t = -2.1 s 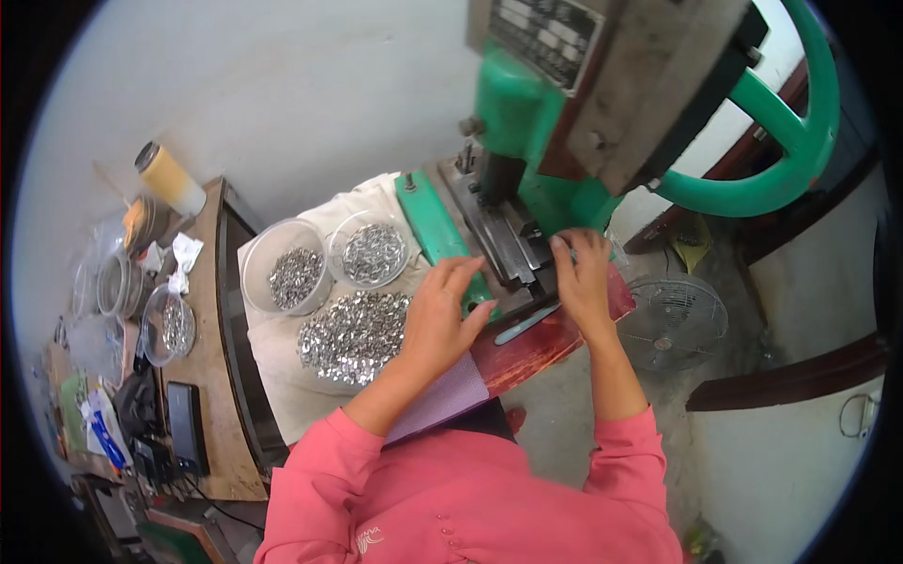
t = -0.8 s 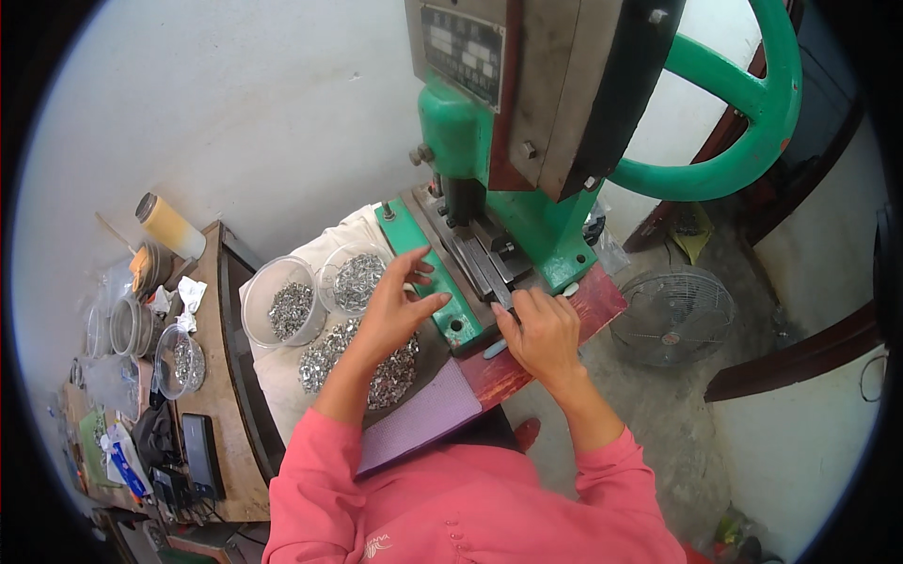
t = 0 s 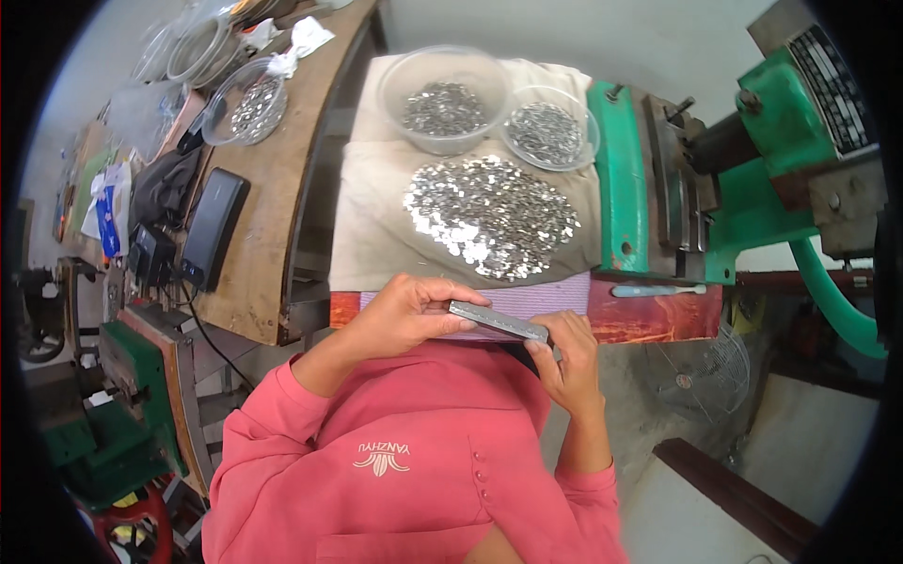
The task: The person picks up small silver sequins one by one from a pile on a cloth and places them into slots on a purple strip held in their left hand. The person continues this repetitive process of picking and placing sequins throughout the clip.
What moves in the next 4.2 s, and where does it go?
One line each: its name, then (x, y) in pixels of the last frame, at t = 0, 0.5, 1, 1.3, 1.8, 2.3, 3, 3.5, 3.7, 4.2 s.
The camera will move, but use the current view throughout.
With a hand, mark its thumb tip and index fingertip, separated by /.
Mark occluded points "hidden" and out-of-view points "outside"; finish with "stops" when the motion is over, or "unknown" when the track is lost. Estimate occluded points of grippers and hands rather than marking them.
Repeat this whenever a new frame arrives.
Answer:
slotted dark metal jig bar: (498, 320) (470, 308) (468, 307) (469, 307) (461, 311) (439, 295) (448, 63) (435, 202) (447, 308) (440, 316)
flat dark metal cover strip: (498, 326) (464, 299) (574, 301) (595, 301) (584, 294) stops
left hand: (466, 327)/(482, 304) (447, 316)/(455, 294) (447, 331)/(455, 297) (447, 332)/(455, 298) (434, 292)/(458, 299) (420, 285)/(451, 296) (417, 78)/(426, 72) (385, 216)/(413, 215) (419, 302)/(443, 308) (409, 307)/(404, 313)
right hand: (522, 338)/(531, 330) (488, 323)/(484, 301) (581, 321)/(592, 302) (602, 323)/(613, 304) (476, 324)/(469, 296) (480, 301)/(453, 273) (544, 328)/(552, 320) (530, 322)/(547, 299) (484, 331)/(493, 297) (474, 330)/(468, 303)

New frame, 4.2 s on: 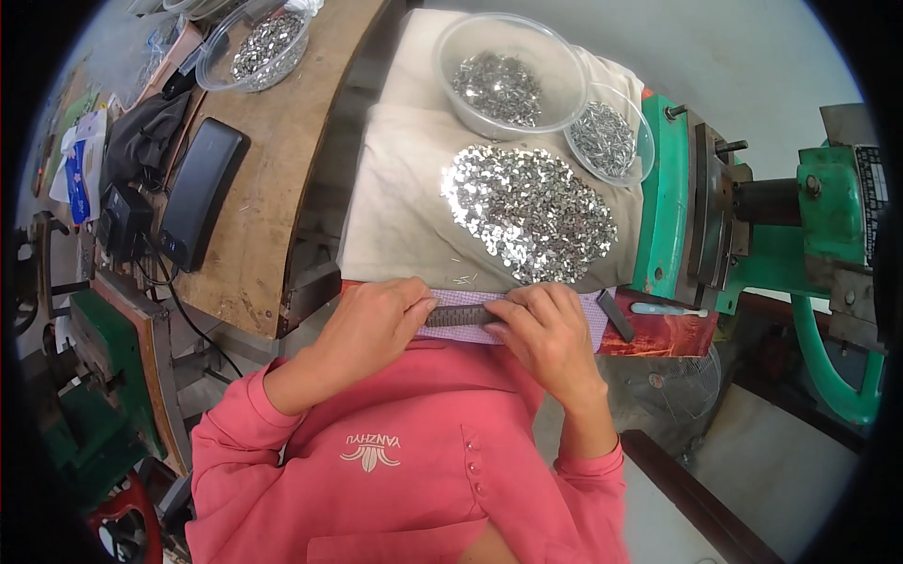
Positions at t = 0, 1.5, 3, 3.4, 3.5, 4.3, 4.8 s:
left hand: (428, 302)/(420, 306) (438, 287)/(429, 280) (435, 294)/(428, 285) (434, 297)/(428, 287) (435, 296)/(427, 287) (433, 295)/(424, 288) (449, 292)/(448, 283)
right hand: (495, 332)/(494, 305) (474, 286)/(472, 271) (481, 287)/(476, 268) (475, 290)/(464, 275) (476, 289)/(461, 277) (487, 289)/(479, 275) (499, 290)/(490, 272)

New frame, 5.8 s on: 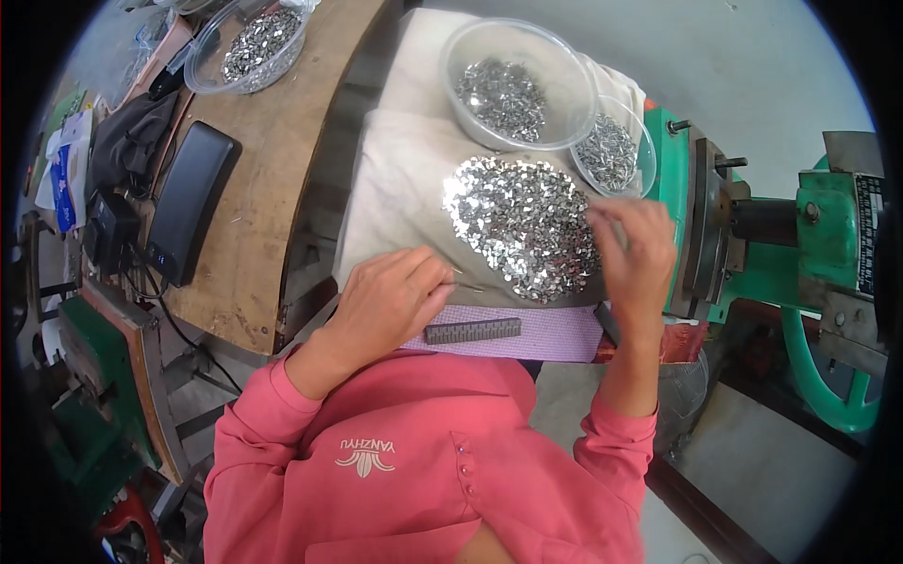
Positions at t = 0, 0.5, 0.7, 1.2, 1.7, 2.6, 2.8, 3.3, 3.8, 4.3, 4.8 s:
left hand: (446, 285)/(437, 281) (455, 274)/(446, 266) (454, 279)/(447, 270) (434, 285)/(427, 274) (524, 245)/(536, 239) (436, 280)/(440, 270) (429, 310)/(424, 304) (424, 343)/(421, 322) (430, 339)/(440, 317) (468, 283)/(476, 274) (467, 279)/(463, 270)
right hand: (588, 218)/(591, 205) (485, 299)/(486, 288) (484, 299)/(488, 291) (619, 193)/(625, 181) (552, 321)/(563, 313) (467, 347)/(470, 324) (483, 353)/(485, 328) (497, 300)/(494, 282) (500, 292)/(501, 283) (518, 302)/(521, 293) (502, 291)/(505, 281)

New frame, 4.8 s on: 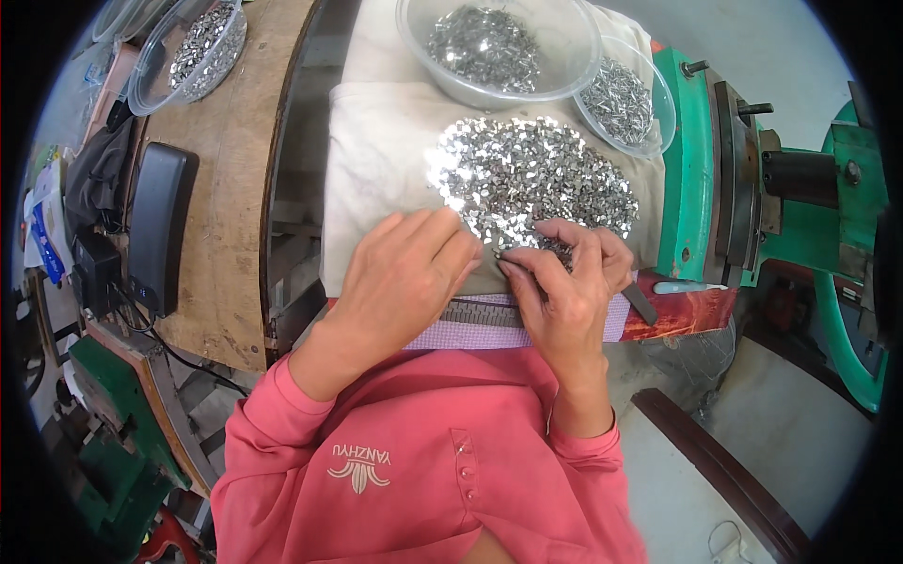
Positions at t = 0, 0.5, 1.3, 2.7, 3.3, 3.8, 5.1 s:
slotted dark metal jig bar: (488, 313) (485, 311) (471, 307) (490, 314) (495, 315) (506, 316) (487, 314)
left hand: (468, 263)/(462, 254) (455, 265)/(447, 259) (447, 325)/(441, 308) (471, 331)/(459, 312) (472, 333)/(463, 302) (481, 329)/(484, 309) (416, 260)/(421, 248)
right hand: (511, 270)/(513, 260) (489, 317)/(492, 310) (484, 314)/(484, 303) (506, 274)/(509, 267) (507, 268)/(510, 255) stops

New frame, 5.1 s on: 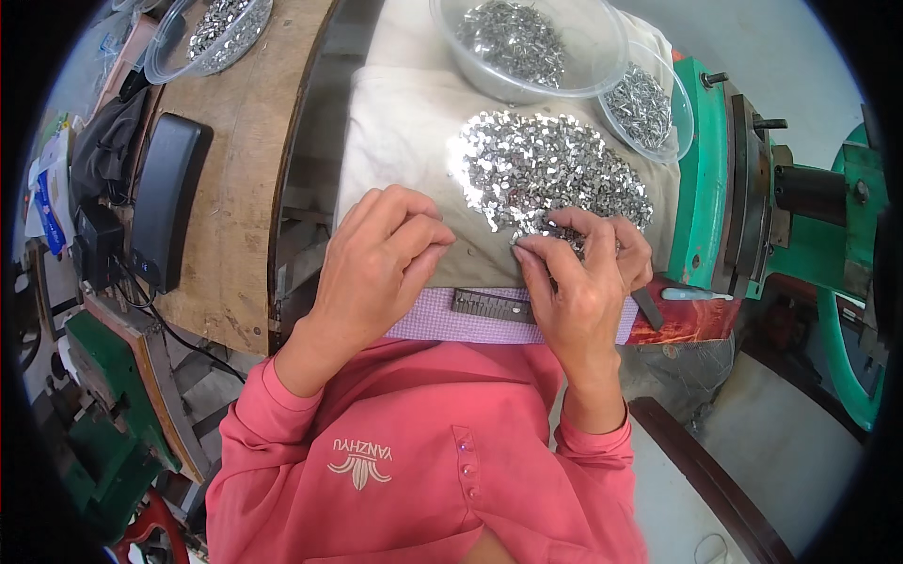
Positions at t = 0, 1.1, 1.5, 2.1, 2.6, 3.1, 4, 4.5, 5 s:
left hand: (430, 249)/(436, 237) (460, 270)/(461, 260) (473, 315)/(477, 305) (479, 321)/(480, 299) (470, 329)/(466, 300) (471, 323)/(470, 301) (519, 320)/(511, 282) (529, 324)/(519, 294) (535, 323)/(534, 287)
right hand: (525, 258)/(529, 250) (524, 258)/(529, 249) (519, 258)/(524, 252) (531, 286)/(535, 275) (506, 243)/(510, 236) (518, 292)/(525, 286) (534, 301)/(540, 290) (538, 237)/(546, 219) (524, 244)/(530, 230)

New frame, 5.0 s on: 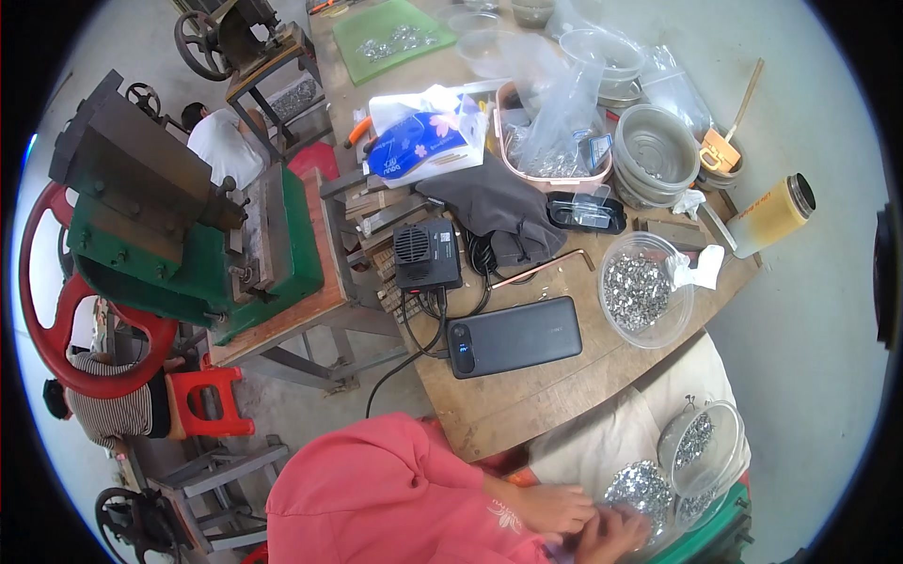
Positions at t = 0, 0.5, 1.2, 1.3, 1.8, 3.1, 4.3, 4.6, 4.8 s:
left hand: (550, 542)/(571, 528) (551, 542)/(565, 528) (540, 529)/(558, 520) (545, 528)/(558, 524) (553, 526)/(564, 522) (542, 525)/(560, 519) stops
right hand: (594, 511)/(602, 507) (594, 513)/(602, 512) (586, 526)/(592, 528) (585, 520)/(592, 522) (588, 523)/(596, 520) (554, 535)/(562, 534) (581, 530)/(587, 529) (590, 521)/(597, 519) (594, 518)/(602, 518)

